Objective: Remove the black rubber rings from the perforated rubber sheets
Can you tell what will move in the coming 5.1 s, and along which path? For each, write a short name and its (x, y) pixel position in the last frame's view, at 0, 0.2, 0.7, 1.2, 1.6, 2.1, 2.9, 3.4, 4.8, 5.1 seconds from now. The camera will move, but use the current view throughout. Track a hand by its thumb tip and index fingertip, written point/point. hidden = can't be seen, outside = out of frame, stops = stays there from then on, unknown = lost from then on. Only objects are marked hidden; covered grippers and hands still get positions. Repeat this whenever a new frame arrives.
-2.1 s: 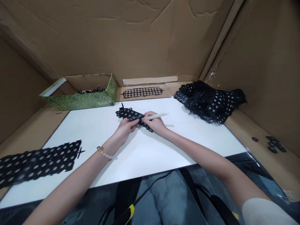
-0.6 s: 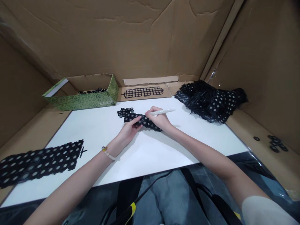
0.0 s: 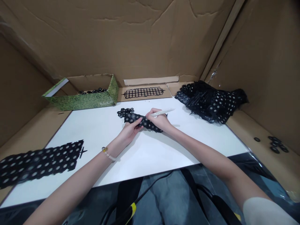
white pen-shaped tool: (160, 113) (158, 115) (156, 117) (155, 119) (158, 114) (157, 115) (160, 113) (158, 117) (162, 110) (162, 107)
left hand: (143, 119)/(141, 119) (143, 119)/(141, 120) (143, 119)/(141, 119) (143, 120)/(142, 119) (144, 119)/(142, 120) (143, 120)/(141, 121) (143, 119)/(141, 120) (144, 120)/(139, 122) (138, 116)/(137, 115) (136, 114)/(136, 114)
right hand: (148, 117)/(149, 118) (147, 117)/(148, 120) (145, 117)/(146, 120) (144, 118)/(145, 120) (146, 117)/(148, 120) (147, 119)/(149, 121) (147, 116)/(150, 118) (146, 118)/(149, 121) (148, 118)/(151, 119) (151, 111)/(153, 113)

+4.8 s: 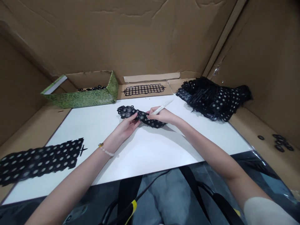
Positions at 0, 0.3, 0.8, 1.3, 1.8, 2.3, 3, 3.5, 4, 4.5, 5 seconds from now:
black perforated rubber sheet: (144, 118) (144, 118) (141, 116) (142, 114) (154, 117) (151, 118) (147, 119) stops
white pen-shaped tool: (162, 108) (163, 105) (153, 109) (161, 104) (172, 94) (165, 100) (160, 109) (159, 111) (159, 112) (157, 114) (156, 114)
left hand: (138, 114)/(137, 113) (136, 112)/(136, 111) (133, 112)/(132, 113) (135, 110)/(132, 115) (147, 124)/(144, 123) (146, 120)/(144, 123) (146, 121)/(145, 121) (146, 126)/(143, 128) (144, 124)/(142, 126) (144, 123)/(140, 125) (143, 121)/(140, 122)
right hand: (148, 116)/(152, 117) (151, 109)/(153, 110) (151, 120)/(148, 124) (154, 107)/(155, 112) (162, 103)/(167, 109) (155, 100)/(152, 111) (150, 118)/(149, 117) (149, 121)/(148, 120) stops

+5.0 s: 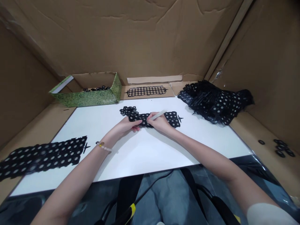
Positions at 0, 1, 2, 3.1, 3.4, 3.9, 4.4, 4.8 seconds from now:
white pen-shaped tool: (157, 115) (160, 114) (159, 115) (158, 116) (158, 117) (161, 122) (159, 118) (160, 116)
left hand: (144, 122)/(141, 122) (144, 119)/(142, 117) (143, 118)/(141, 118) (138, 124)/(138, 119) (140, 123)/(138, 120) (141, 129)/(140, 127) (141, 124)/(142, 120) (141, 122)/(141, 118)
right hand: (149, 120)/(149, 122) (148, 115)/(149, 117) (146, 116)/(147, 118) (145, 116)/(146, 118) (144, 118)/(145, 120) (144, 123)/(147, 125) (145, 119)/(147, 121) (146, 117)/(147, 120)

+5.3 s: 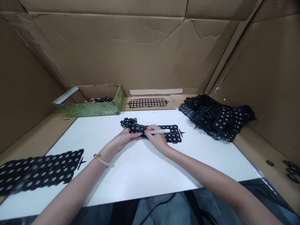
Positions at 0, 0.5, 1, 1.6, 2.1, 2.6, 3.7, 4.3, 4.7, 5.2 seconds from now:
white pen-shaped tool: (158, 131) (160, 126) (160, 124) (160, 124) (158, 125) (164, 125) (165, 128) (153, 129) (152, 130) (149, 130)
left hand: (142, 133)/(142, 130) (141, 131)/(140, 128) (141, 132)/(141, 131) (140, 132)/(140, 130) (141, 132)/(138, 132) (142, 134)/(139, 130) (143, 134)/(138, 130) (135, 135)/(134, 135) (135, 134)/(133, 135) (134, 138)/(131, 139)
right hand: (147, 131)/(148, 134) (146, 121)/(147, 124) (146, 126)/(147, 128) (144, 125)/(145, 128) (143, 126)/(144, 129) (147, 124)/(149, 127) (149, 128)/(151, 132) (138, 129)/(141, 132) (137, 131)/(140, 135) (137, 132)/(139, 135)

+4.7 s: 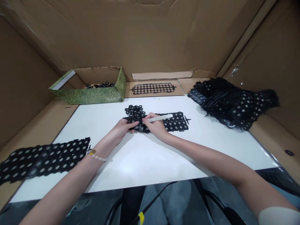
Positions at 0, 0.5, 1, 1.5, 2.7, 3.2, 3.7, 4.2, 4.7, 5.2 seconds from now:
white pen-shaped tool: (159, 118) (156, 119) (157, 119) (154, 120) (152, 117) (148, 118) (150, 117) (148, 119) (144, 119) (148, 118)
left hand: (141, 123)/(139, 124) (140, 126)/(136, 128) (140, 130)/(139, 126) (139, 127)/(136, 126) (137, 126)/(126, 129) (136, 126)/(128, 129) (134, 129)/(132, 126) (134, 126)/(130, 122) (134, 127)/(130, 121) (133, 132)/(125, 131)
right hand: (143, 119)/(146, 123) (143, 120)/(146, 124) (143, 124)/(146, 126) (141, 123)/(144, 127) (138, 120)/(140, 123) (135, 120)/(139, 124) stops

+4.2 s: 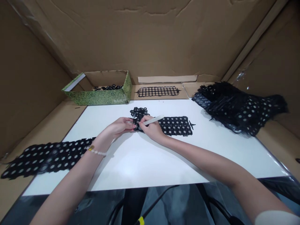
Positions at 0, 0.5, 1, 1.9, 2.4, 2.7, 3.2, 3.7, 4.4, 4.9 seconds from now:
white pen-shaped tool: (152, 121) (149, 120) (153, 119) (150, 121) (165, 102) (171, 102) stops
left hand: (138, 127)/(135, 122) (138, 128)/(135, 122) (138, 132)/(130, 131) (139, 131)/(131, 131) (140, 123)/(133, 125) (141, 126)/(140, 123) (140, 118)/(137, 121) (124, 111)/(127, 119) (143, 114)/(142, 112) (143, 115)/(147, 114)
right hand: (140, 122)/(143, 126) (140, 122)/(143, 126) (141, 123)/(142, 126) (139, 125)/(141, 128) (166, 105)/(167, 100) (151, 112)/(148, 109) (146, 119)/(146, 120) (150, 117)/(154, 123) (153, 118)/(155, 121) (150, 121)/(154, 125)

